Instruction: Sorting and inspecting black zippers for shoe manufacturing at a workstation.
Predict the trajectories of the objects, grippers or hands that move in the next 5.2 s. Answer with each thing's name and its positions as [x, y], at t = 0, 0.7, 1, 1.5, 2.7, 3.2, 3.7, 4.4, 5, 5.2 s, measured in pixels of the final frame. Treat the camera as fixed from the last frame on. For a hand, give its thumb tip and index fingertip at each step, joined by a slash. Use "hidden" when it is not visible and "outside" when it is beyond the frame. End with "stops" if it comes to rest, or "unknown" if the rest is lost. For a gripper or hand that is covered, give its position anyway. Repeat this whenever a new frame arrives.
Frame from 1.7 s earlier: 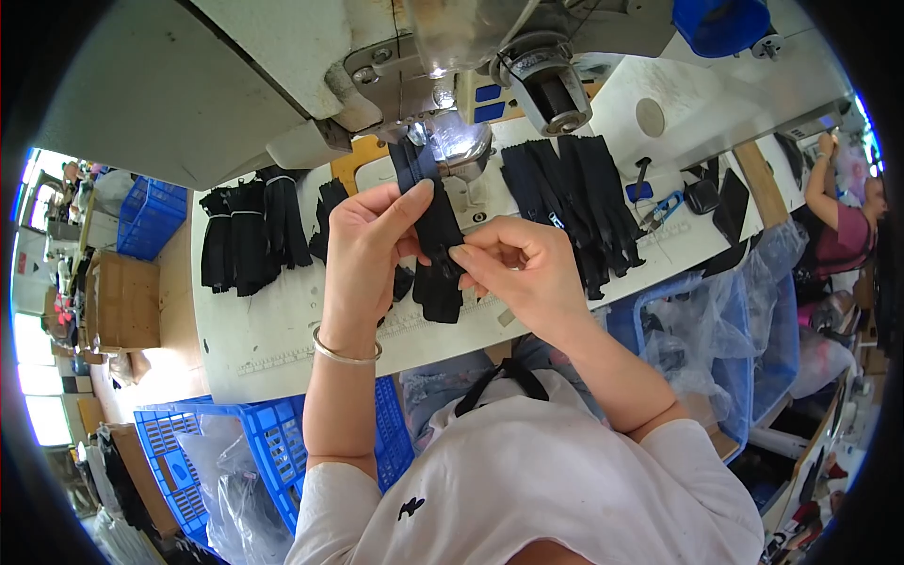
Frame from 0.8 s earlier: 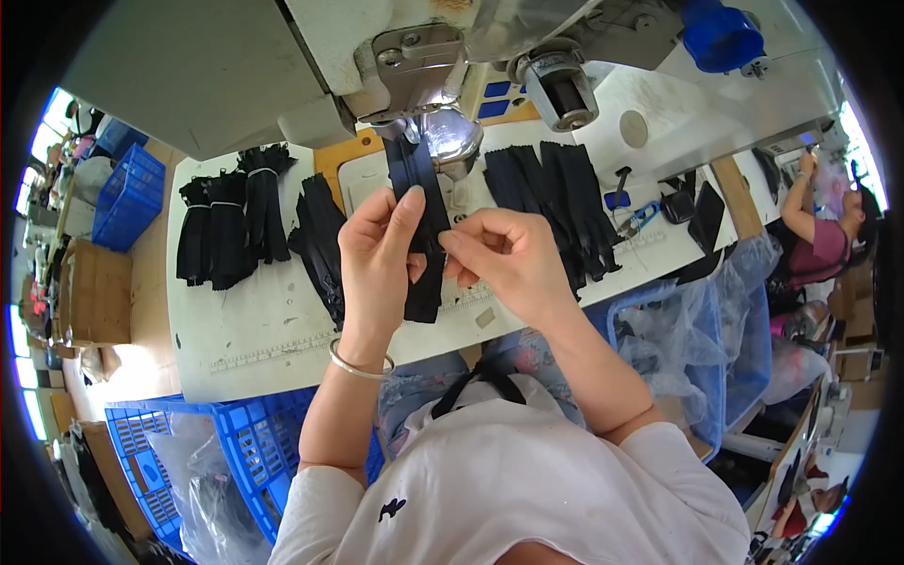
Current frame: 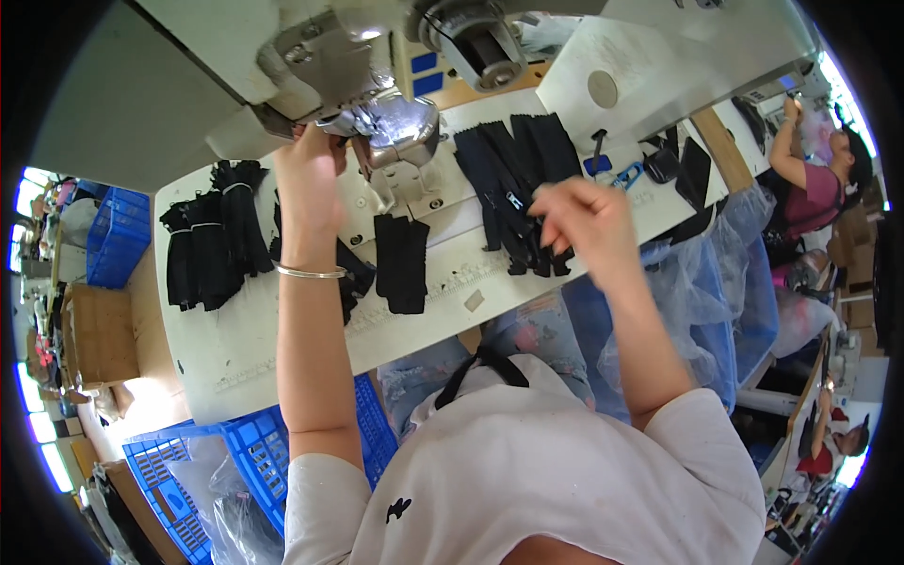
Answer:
black zipper: [340, 143] [316, 250] [316, 250] [316, 250] hidden hidden hidden hidden hidden hidden
black zipper: hidden hidden [531, 182] [543, 148] [400, 263] [402, 254] [394, 248] [380, 194] stops
left hand: [327, 118]/[337, 126] [316, 255]/[307, 288] [492, 252]/[478, 228] [522, 217]/[521, 202] [402, 297]/[422, 291] [429, 286]/[433, 295] [422, 276]/[420, 302] [379, 173]/[384, 197] [386, 174]/[389, 209] [377, 193]/[385, 228]
right hand: [542, 193]/[538, 210] [537, 189]/[539, 175] [532, 179]/[541, 173] [562, 185]/[556, 174] [438, 299]/[438, 296] [445, 297]/[450, 295] [447, 295]/[450, 301] [422, 250]/[428, 259] [419, 229]/[423, 240] [419, 225]/[423, 240]

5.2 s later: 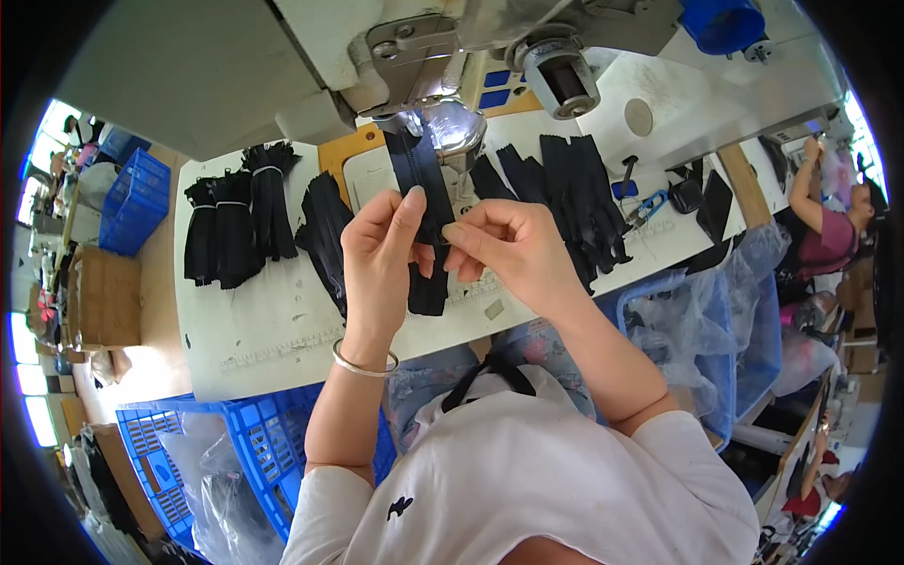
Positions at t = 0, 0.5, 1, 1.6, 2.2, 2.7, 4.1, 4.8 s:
black zipper: [422, 191] [417, 152] [383, 142] [343, 243] [343, 243] [343, 243] [343, 243] hidden
black zipper: hidden hidden hidden [570, 200] [587, 149] [493, 253] [417, 255] [409, 214]
left hand: [414, 194]/[418, 228] [396, 133]/[409, 158] [374, 109]/[382, 126] [338, 247]/[330, 269] [556, 221]/[554, 199] [443, 274]/[430, 261] [449, 280]/[436, 313] [424, 227]/[427, 256]
right hand: [452, 230]/[454, 245] [438, 169]/[441, 185] [591, 200]/[575, 198] [560, 203]/[568, 193] [595, 178]/[592, 170] [521, 329]/[513, 317] [472, 294]/[472, 299] [469, 288]/[469, 292]

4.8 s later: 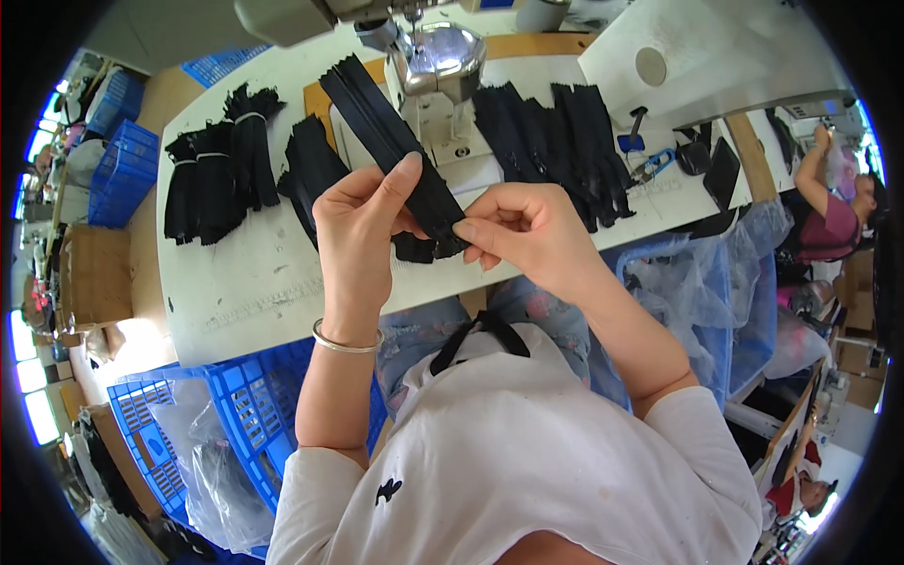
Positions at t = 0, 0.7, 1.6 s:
black zipper: [395, 148] [414, 125] [419, 87]
left hand: [412, 162]/[415, 194] [410, 82]/[412, 111] [393, 72]/[401, 109]
right hand: [461, 231]/[462, 235] [441, 175]/[445, 186] [432, 112]/[438, 128]

